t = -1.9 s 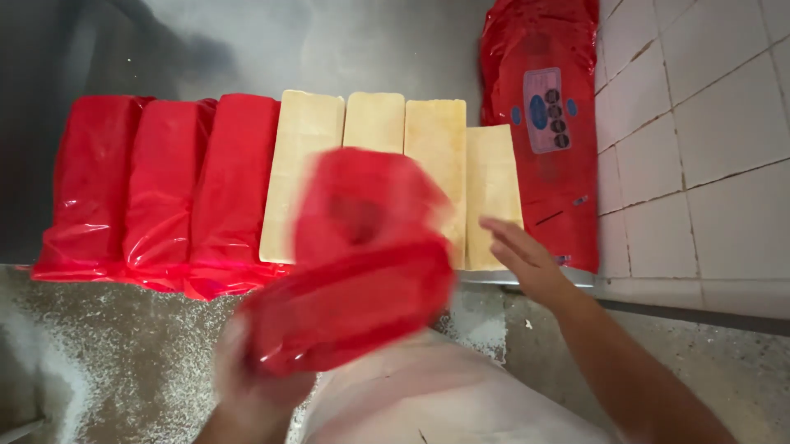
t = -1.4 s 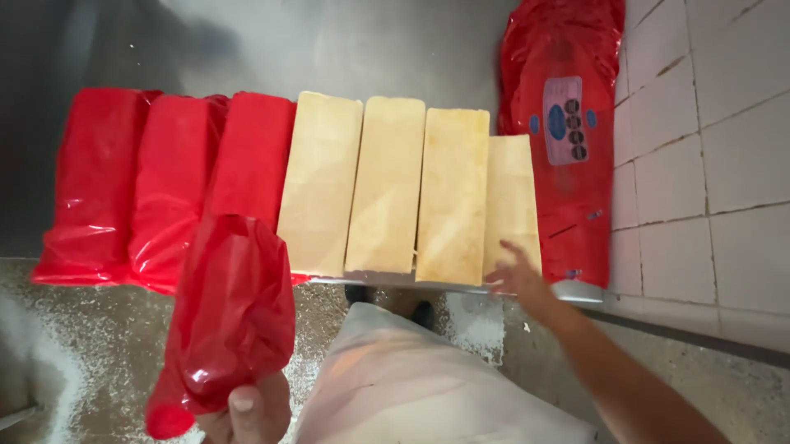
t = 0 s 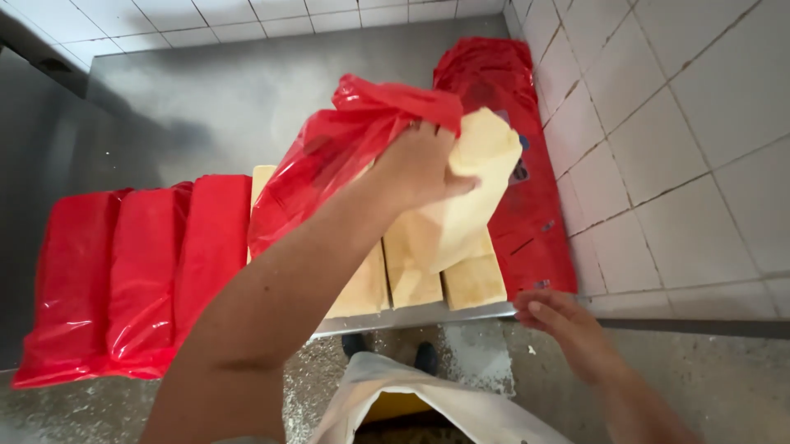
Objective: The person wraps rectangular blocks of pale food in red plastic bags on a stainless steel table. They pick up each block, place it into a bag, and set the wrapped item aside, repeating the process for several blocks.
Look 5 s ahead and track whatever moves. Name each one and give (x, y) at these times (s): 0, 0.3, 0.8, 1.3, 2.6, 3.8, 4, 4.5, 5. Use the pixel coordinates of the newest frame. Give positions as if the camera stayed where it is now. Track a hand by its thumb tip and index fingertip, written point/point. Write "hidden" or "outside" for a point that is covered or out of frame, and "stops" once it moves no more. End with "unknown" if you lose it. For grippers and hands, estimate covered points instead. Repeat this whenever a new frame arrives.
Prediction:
red plastic bag: (333, 154) (341, 156) (333, 160) (280, 208) (334, 199) (453, 209) (453, 243) (445, 245) (422, 191)
pale cheese block: (469, 191) (475, 190) (462, 198) (377, 256) (430, 271) hidden hidden hidden hidden
left hand: (478, 184)/(451, 142) (510, 165)/(465, 124) (476, 202)/(437, 158) (333, 295)/(336, 214) (422, 276)/(408, 230) (413, 313)/(402, 273) (422, 334)/(390, 223) (437, 306)/(424, 251) (339, 282)/(350, 209)
right hand: (530, 307)/(518, 302) (520, 332)/(509, 327) (497, 304)/(504, 278) (500, 329)/(501, 311) (441, 186)/(443, 169) (470, 302)/(460, 277) (464, 315)/(456, 263) (448, 288)/(445, 248) (428, 262)/(414, 239)

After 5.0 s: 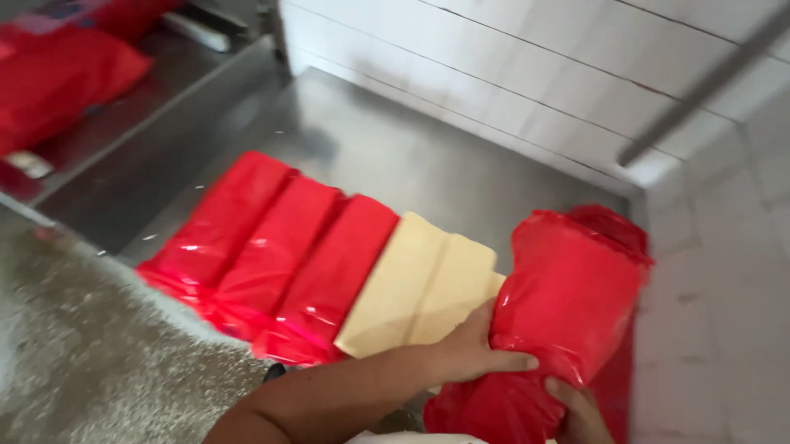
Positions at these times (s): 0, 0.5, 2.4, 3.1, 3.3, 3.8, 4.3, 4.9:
red plastic bag: (562, 314) (193, 247) (227, 212) stops
red plastic bag: hidden hidden (587, 337) (610, 393) (604, 393) (580, 414) (545, 411) (525, 415)
left hand: (540, 362)/(532, 301) (119, 224)/(130, 207) (289, 331)/(285, 328) outside/(527, 368) (500, 423)/(514, 400) outside outside/(497, 441) (472, 385)/(491, 390)
right hand: (546, 380)/(528, 350) (173, 238)/(166, 250) (552, 393)/(559, 375) (551, 397)/(551, 387) (589, 420)/(586, 414) outside/(613, 423) outside (551, 419)/(539, 400)

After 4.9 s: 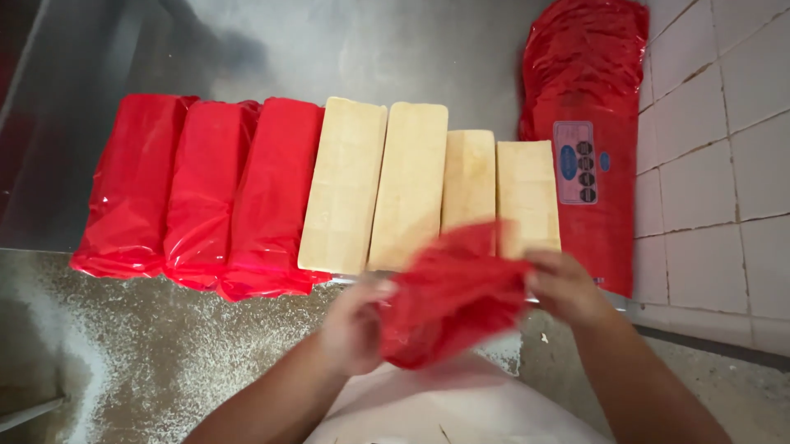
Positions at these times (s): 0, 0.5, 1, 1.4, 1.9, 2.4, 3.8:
red plastic bag: (451, 302) (228, 245) (238, 236) (243, 228) stops
left hand: (388, 289)/(415, 285) (284, 286)/(268, 266) (340, 259)/(328, 258) (350, 254)/(333, 253) (353, 252)/(335, 249) (354, 253)/(333, 248) (346, 258)/(332, 251)
right hand: (521, 275)/(507, 258) (436, 335)/(419, 309) (440, 198)/(446, 199) (439, 200)/(449, 201) (440, 202)/(451, 205) (471, 227)/(463, 221) (441, 251)/(453, 254)

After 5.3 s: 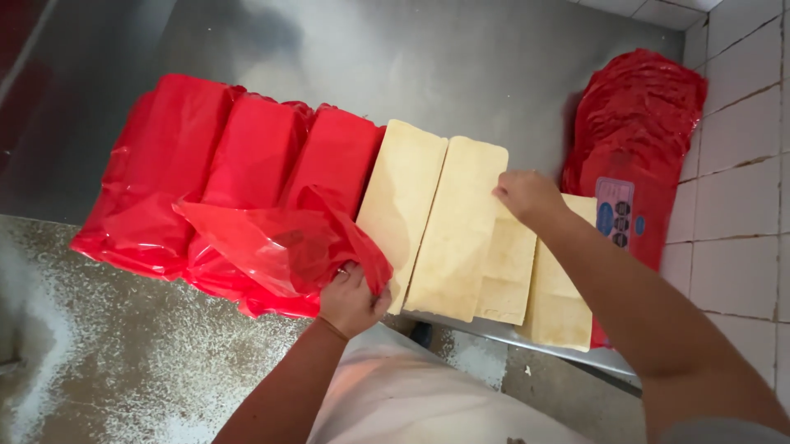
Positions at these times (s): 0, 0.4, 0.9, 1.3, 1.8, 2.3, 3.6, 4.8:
red plastic bag: (290, 247) (290, 242) (291, 242) (293, 243) (285, 243) (287, 239) (375, 160) (443, 195)
pale cheese block: (457, 228) (457, 228) (457, 228) (457, 228) (457, 228) (458, 223) (548, 227) (584, 232)
left hand: (390, 285)/(372, 278) (391, 283)/(373, 279) (390, 283)/(371, 276) (390, 282)/(375, 272) (391, 281)/(371, 272) (389, 281)/(371, 275) (585, 216)/(521, 187) (613, 206)/(540, 204)
right hand: (495, 190)/(504, 193) (492, 191)/(500, 197) (494, 199)/(499, 205) (495, 202)/(501, 207) (505, 315)/(499, 318) (491, 279)/(458, 280) (609, 161)/(588, 153) (557, 266)/(588, 236)

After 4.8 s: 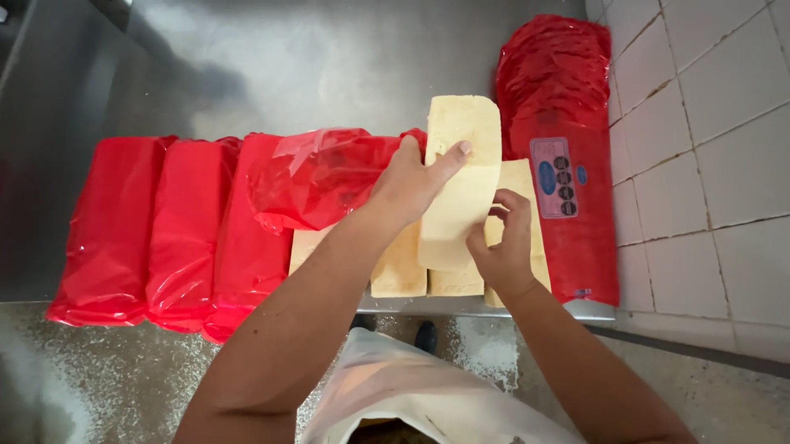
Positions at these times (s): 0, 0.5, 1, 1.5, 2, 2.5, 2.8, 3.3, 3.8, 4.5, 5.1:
red plastic bag: (327, 179) (325, 178) (328, 182) (335, 191) (336, 197) (340, 200) (339, 201) (327, 174) (332, 144) (337, 146) (331, 139)
pale cheese block: (462, 183) (460, 180) (460, 189) (465, 195) (471, 198) (469, 200) (469, 201) (455, 192) (436, 202) (434, 194) (429, 183)
left hand: (467, 151)/(427, 169) (466, 157)/(427, 172) (464, 169)/(427, 181) (473, 185)/(433, 191) (478, 202)/(436, 204) (474, 209)/(433, 209) (474, 208)/(432, 207) (456, 179)/(420, 178) (411, 165)/(407, 165) (399, 154)/(392, 171) (392, 132)/(390, 153)
right hand: (477, 226)/(493, 190) (475, 232)/(490, 194) (477, 313)/(491, 323) (497, 219)/(513, 187) (509, 253)/(514, 211) (479, 257)/(498, 225) (479, 254)/(498, 221) (486, 311)/(486, 321) (519, 395)/(529, 402) (420, 259)/(486, 203) (420, 238)/(436, 252)

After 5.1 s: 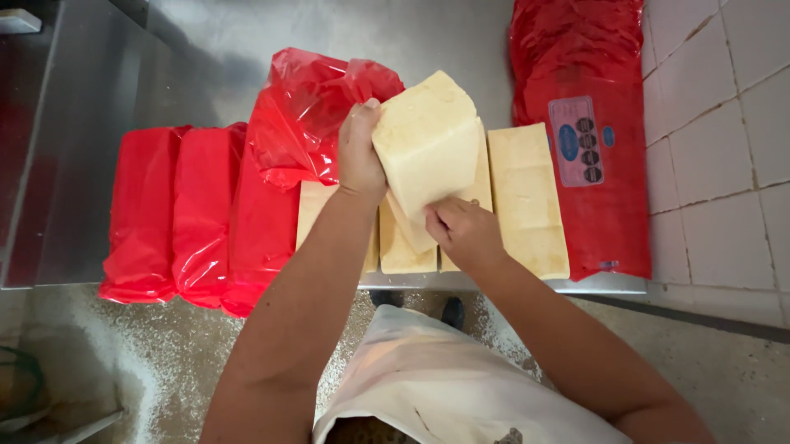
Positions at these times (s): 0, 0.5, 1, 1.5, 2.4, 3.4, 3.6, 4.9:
red plastic bag: (315, 115) (303, 116) (300, 111) (302, 115) (303, 120) (306, 124) (302, 128) (442, 124)
pale cheese block: (427, 154) (424, 150) (419, 149) (416, 150) (426, 156) (428, 168) (431, 169) (477, 253)
left hand: (377, 102)/(377, 124) (374, 100)/(375, 124) (366, 95)/(369, 115) (361, 98)/(367, 115) (370, 111)/(374, 129) (372, 120)/(378, 132) (375, 123)/(378, 143) (461, 256)/(453, 182)
right hand: (422, 212)/(439, 226) (420, 212)/(436, 223) (425, 276)/(427, 263) (445, 232)/(451, 254) (456, 211)/(465, 230) (474, 257)/(470, 243) (487, 329)/(502, 318) (510, 121)/(522, 104)

